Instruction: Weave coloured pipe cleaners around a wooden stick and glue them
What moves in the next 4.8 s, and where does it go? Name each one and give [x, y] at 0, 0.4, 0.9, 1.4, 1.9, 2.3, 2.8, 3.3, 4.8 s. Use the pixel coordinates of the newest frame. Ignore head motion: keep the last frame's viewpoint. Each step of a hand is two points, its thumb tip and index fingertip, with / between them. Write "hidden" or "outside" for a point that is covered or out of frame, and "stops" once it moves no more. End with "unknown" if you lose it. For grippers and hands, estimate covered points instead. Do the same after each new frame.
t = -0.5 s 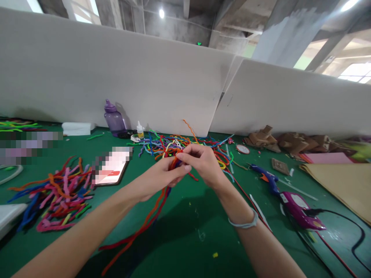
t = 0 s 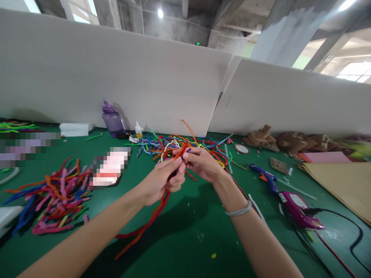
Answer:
bunch of orange, red and blue pipe cleaners: [161, 205] [167, 206] [176, 189] [202, 175] [207, 173] [200, 193] [191, 197] [187, 186] [206, 171]
left hand: [183, 160]/[180, 175] [185, 162]/[184, 177] [191, 167]/[191, 181] [204, 186]/[200, 203] [202, 189]/[203, 197] [206, 193]/[209, 194] [197, 180]/[201, 187] [195, 176]/[197, 185] [194, 190]/[192, 199]
right hand: [182, 156]/[183, 160] [178, 154]/[184, 165] [192, 141]/[187, 146] [220, 128]/[216, 130] [228, 126]/[223, 129] [195, 137]/[193, 147] [187, 144]/[184, 151] [199, 138]/[194, 141] [241, 122]/[239, 131]

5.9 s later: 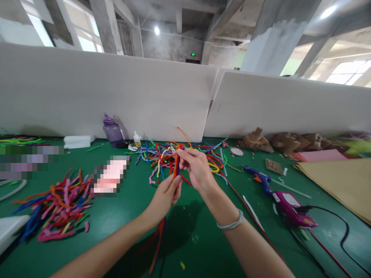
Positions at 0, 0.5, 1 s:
bunch of orange, red and blue pipe cleaners: [168, 201] [163, 210] [161, 210]
left hand: [182, 176]/[179, 190] [181, 173]/[180, 178] [177, 173]/[178, 182]

